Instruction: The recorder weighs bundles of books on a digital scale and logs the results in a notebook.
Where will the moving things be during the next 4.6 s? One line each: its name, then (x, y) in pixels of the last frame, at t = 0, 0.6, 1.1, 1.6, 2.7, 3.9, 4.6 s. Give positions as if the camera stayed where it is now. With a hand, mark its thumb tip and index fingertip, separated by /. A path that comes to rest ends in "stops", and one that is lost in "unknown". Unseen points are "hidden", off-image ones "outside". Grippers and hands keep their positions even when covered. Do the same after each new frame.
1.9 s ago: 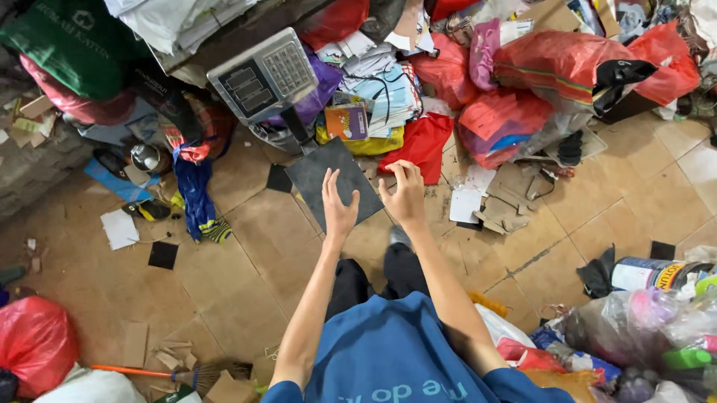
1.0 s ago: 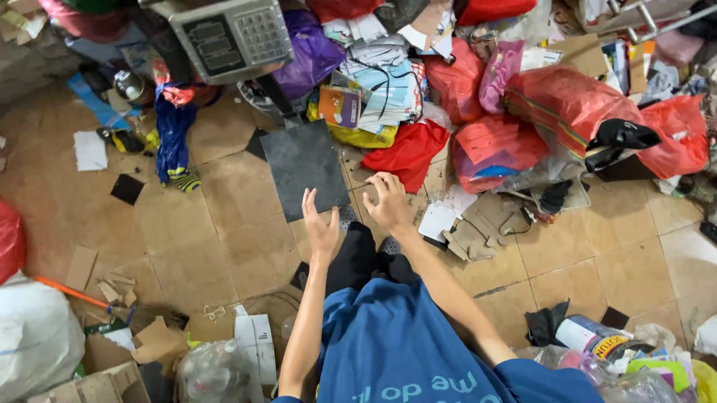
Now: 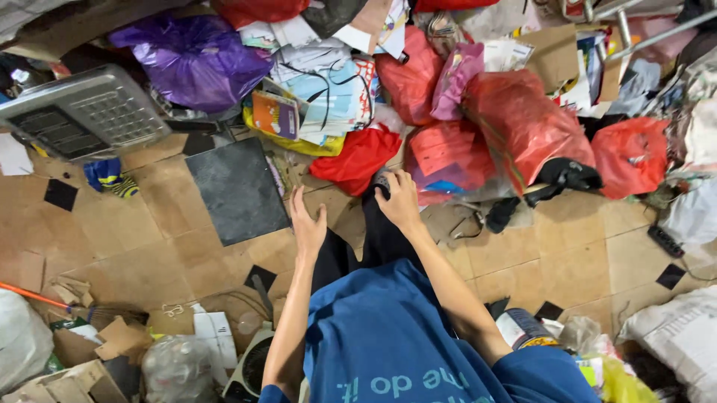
bundle of books tied with red string: (445, 31) (445, 31) (445, 31) (445, 31) (409, 26) (406, 140) (350, 177)
left hand: (322, 206)/(301, 186) (351, 184)/(332, 162) (342, 195)/(322, 176) (349, 161)/(336, 139) (368, 130)/(364, 112) (363, 193)/(379, 158) (342, 179)/(335, 162)
right hand: (377, 189)/(385, 173) (393, 173)/(398, 156) (388, 182)/(394, 164) (390, 147)/(397, 130) (414, 35)/(416, 27) (412, 152)/(409, 123) (360, 172)/(382, 138)

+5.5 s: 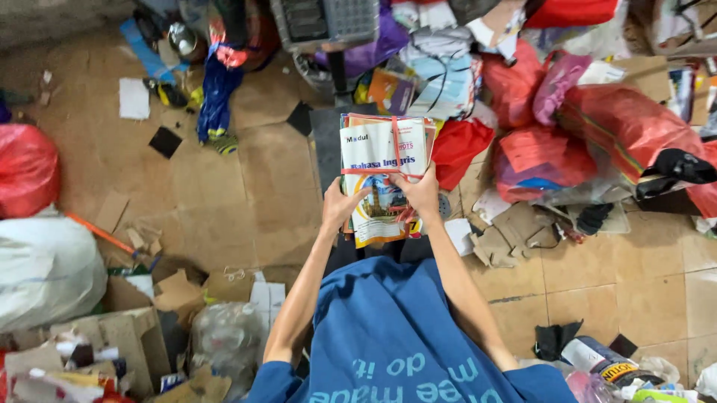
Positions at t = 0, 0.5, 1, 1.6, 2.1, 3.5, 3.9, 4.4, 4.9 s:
bundle of books tied with red string: (384, 179) (366, 164) (362, 143) (356, 142) (355, 168) (344, 127) (342, 139) (350, 151) (340, 146)
left hand: (369, 190)/(352, 182) (360, 187)/(348, 172) (360, 168)/(343, 159) (342, 165)/(327, 148) (346, 183)/(329, 168) (335, 172)/(310, 151) (337, 175)/(316, 162) (345, 189)/(323, 164) (345, 183)/(321, 164)
right hand: (391, 175)/(418, 158) (382, 158)/(383, 150) (355, 162)/(361, 147) (403, 129)/(401, 109) (377, 175)/(381, 162) (357, 167)/(368, 150) (353, 153)/(355, 133) (359, 148)/(357, 140) (346, 143)/(343, 142)

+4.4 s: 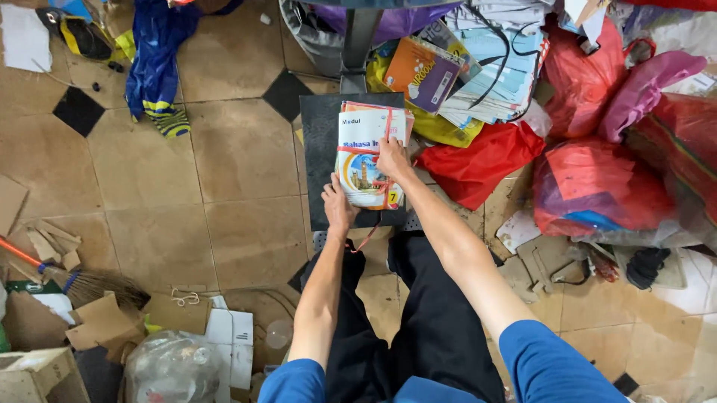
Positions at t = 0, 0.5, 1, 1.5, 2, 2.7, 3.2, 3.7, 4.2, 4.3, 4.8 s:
bundle of books tied with red string: (372, 156) (358, 148) (358, 150) (382, 153) (381, 174) stops
black notebook: hidden hidden hidden hidden hidden outside outside outside (577, 194) (511, 208) (425, 253)
left hand: (360, 208)/(332, 173) (360, 199)/(328, 171) (361, 213)/(324, 178) (389, 221)/(366, 178) (478, 251)/(464, 184) (626, 157)/(627, 90) (599, 158)/(598, 101) (570, 175)/(565, 126) (540, 187)/(531, 171) (494, 201)/(488, 187) (397, 230)/(412, 217)
right hand: (384, 152)/(382, 140) (367, 144)/(363, 142) (368, 151)/(364, 128) (389, 208)/(404, 170) (498, 262)/(525, 230) outside outside outside (563, 236)/(564, 221) (510, 247)/(514, 227) (448, 261)/(451, 240)

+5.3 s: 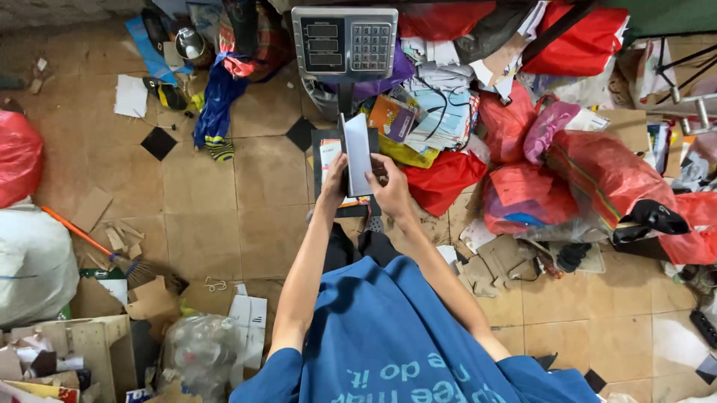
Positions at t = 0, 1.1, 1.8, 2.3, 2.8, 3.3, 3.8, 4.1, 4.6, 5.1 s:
black notebook: (357, 156) (288, 81) (316, 104) (375, 184) (475, 153) (602, 69) outside outside outside outside
left hand: (344, 156)/(352, 150) (304, 100)/(305, 75) (321, 108)/(320, 104) (374, 188)/(369, 182) (455, 157)/(448, 149) (527, 119)/(509, 104) (550, 119)/(533, 104) (550, 127)/(534, 113) (524, 155)/(508, 141) (415, 203)/(403, 187)
right hand: (367, 173)/(371, 156) (349, 96)/(354, 71) (330, 127)/(336, 117) (376, 202)/(381, 191) (458, 181)/(460, 172) (562, 106)/(566, 99) (577, 31)/(584, 32) (572, 30)/(582, 23) (526, 154)/(524, 144) (422, 203)/(422, 193)

